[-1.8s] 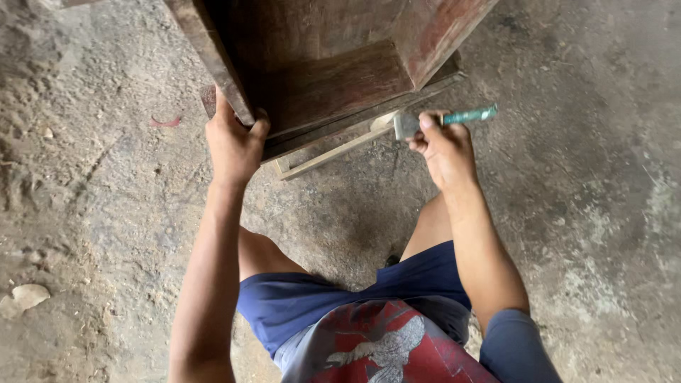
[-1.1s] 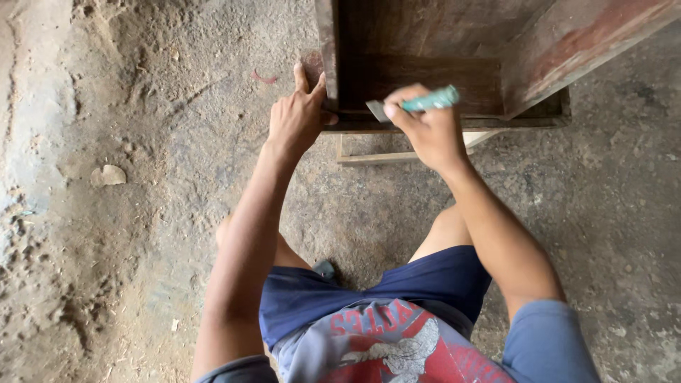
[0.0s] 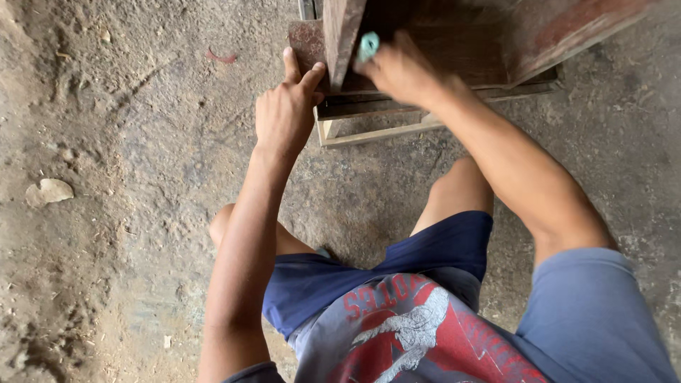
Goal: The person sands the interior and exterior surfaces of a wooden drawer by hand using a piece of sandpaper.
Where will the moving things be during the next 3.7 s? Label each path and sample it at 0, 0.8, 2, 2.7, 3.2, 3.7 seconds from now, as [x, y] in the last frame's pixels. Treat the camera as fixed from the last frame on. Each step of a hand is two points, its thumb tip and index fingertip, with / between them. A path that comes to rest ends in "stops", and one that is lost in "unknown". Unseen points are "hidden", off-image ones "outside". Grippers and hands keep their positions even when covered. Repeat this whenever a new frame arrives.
wooden drawer: [447, 32] [446, 44] [443, 60] [390, 74] [383, 76] [409, 57]
green-handled scraper: [367, 49] [375, 44] [364, 48] hidden hidden [394, 41]
reddish-brown sandpaper piece: [306, 45] [308, 45] [310, 44] [304, 58] [307, 62] [310, 43]
right hand: [357, 61]/[361, 61] [356, 73]/[363, 68] [391, 62]/[393, 58] unknown

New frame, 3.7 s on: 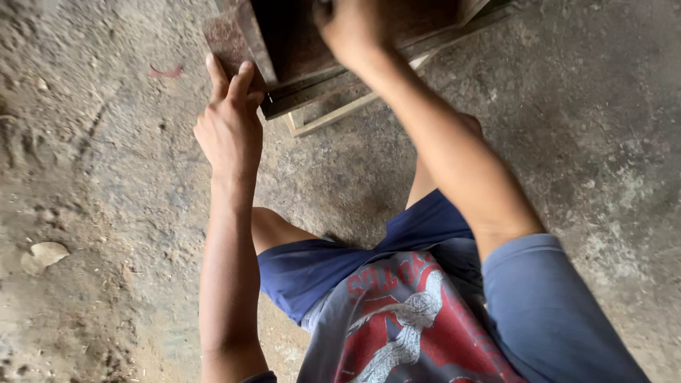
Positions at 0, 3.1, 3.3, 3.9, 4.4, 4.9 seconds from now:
wooden drawer: [340, 27] outside outside outside outside outside
green-handled scraper: [322, 11] outside outside outside outside outside
left hand: [252, 88]/[247, 64] outside outside outside outside [276, 3]/outside
right hand: [309, 6]/[322, 1] outside outside outside outside outside

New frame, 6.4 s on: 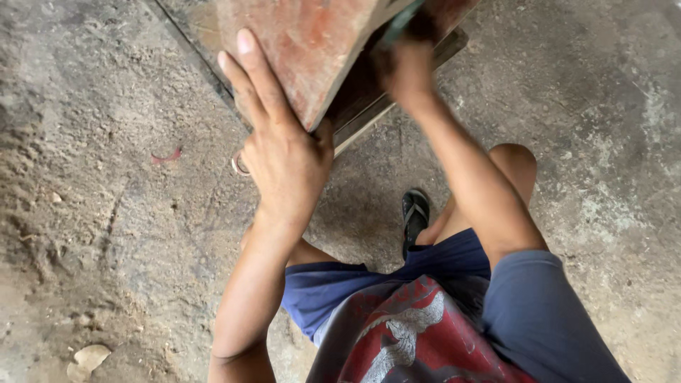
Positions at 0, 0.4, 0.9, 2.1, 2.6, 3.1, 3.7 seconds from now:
wooden drawer: [346, 43] [340, 53] [345, 51] [337, 24] [346, 48] [337, 78] [339, 82]
green-handled scraper: [396, 28] hidden hidden [315, 71] [267, 109] [299, 139] [301, 122]
left hand: [311, 120]/[234, 57] [306, 126]/[232, 64] [309, 115]/[224, 54] [271, 127]/[174, 74] [254, 130]/[194, 96] [257, 125]/[222, 115] [265, 122]/[248, 119]
right hand: [366, 70]/[370, 69] [348, 54]/[355, 47] [334, 90]/[332, 70] [297, 95]/[300, 86] [270, 101]/[263, 98] [278, 127]/[277, 126] [288, 131]/[280, 134]

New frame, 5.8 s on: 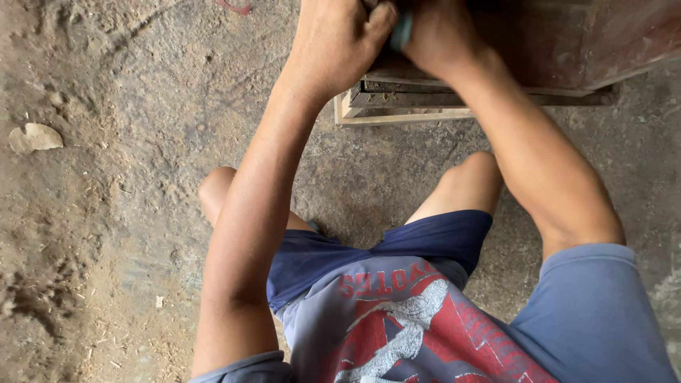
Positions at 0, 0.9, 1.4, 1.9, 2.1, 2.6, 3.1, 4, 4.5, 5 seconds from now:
wooden drawer: [521, 32] outside outside outside outside outside outside [505, 16] [520, 25] [534, 34]
green-handled scraper: [401, 30] [511, 44] [499, 53] [494, 51] [420, 62] [483, 29] [436, 14] outside [455, 14] [448, 36]
left hand: [388, 6]/[374, 12] [394, 1]/outside outside [385, 3]/outside [388, 3]/outside [380, 1]/outside [372, 3]/outside [386, 0]/outside unknown
right hand: [400, 27]/[401, 22] [501, 44]/[499, 33] [510, 70]/[504, 41] [484, 55]/[483, 35] [442, 64]/[446, 47] [474, 40]/[483, 26] [439, 23]/[444, 7] [460, 10]/outside unknown

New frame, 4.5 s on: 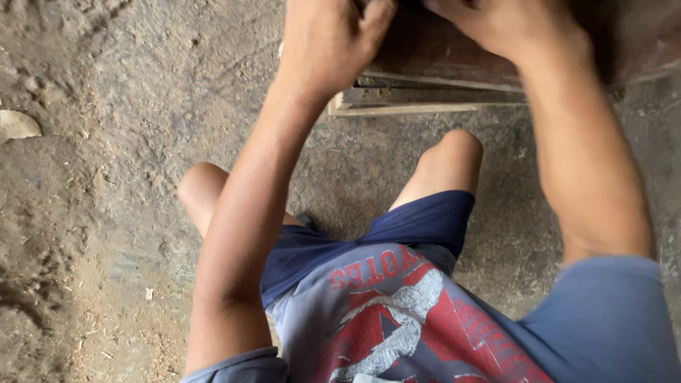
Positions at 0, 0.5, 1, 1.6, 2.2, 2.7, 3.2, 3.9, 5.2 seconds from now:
wooden drawer: [527, 27] [542, 37] [517, 30] [493, 46] [498, 59] [500, 47] [508, 26] outside outside
green-handled scraper: [457, 9] [449, 34] [380, 52] [373, 48] [395, 60] [418, 72] [460, 20] [579, 63] [578, 91]

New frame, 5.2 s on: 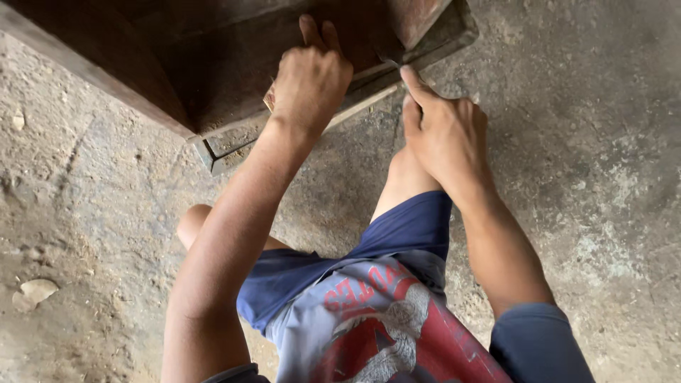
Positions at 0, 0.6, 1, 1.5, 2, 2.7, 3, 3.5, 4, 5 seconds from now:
wooden drawer: [245, 48] [244, 51] [246, 61] [245, 58] [244, 62] [245, 60] [241, 60] [267, 29] [272, 12] [248, 31]
green-handled scraper: [400, 66] [397, 66] [390, 50] [401, 79] [388, 49] [384, 39] [399, 62] [426, 101] [396, 79] outside
left hand: [319, 60]/[324, 25] [316, 59]/[326, 26] [321, 67]/[327, 34] [322, 69]/[326, 35] [327, 74]/[324, 33] [326, 74]/[328, 33] [327, 66]/[325, 26] [322, 64]/[321, 23] [330, 71]/[330, 33] [195, 117]/[105, 75]
right hand: [409, 90]/[403, 57] [400, 76]/[396, 43] [390, 61]/[385, 33] [403, 93]/[400, 58] [389, 72]/[387, 42] [386, 56]/[383, 23] [386, 53]/[383, 26] [443, 128]/[440, 103] [384, 82]/[392, 50] outside

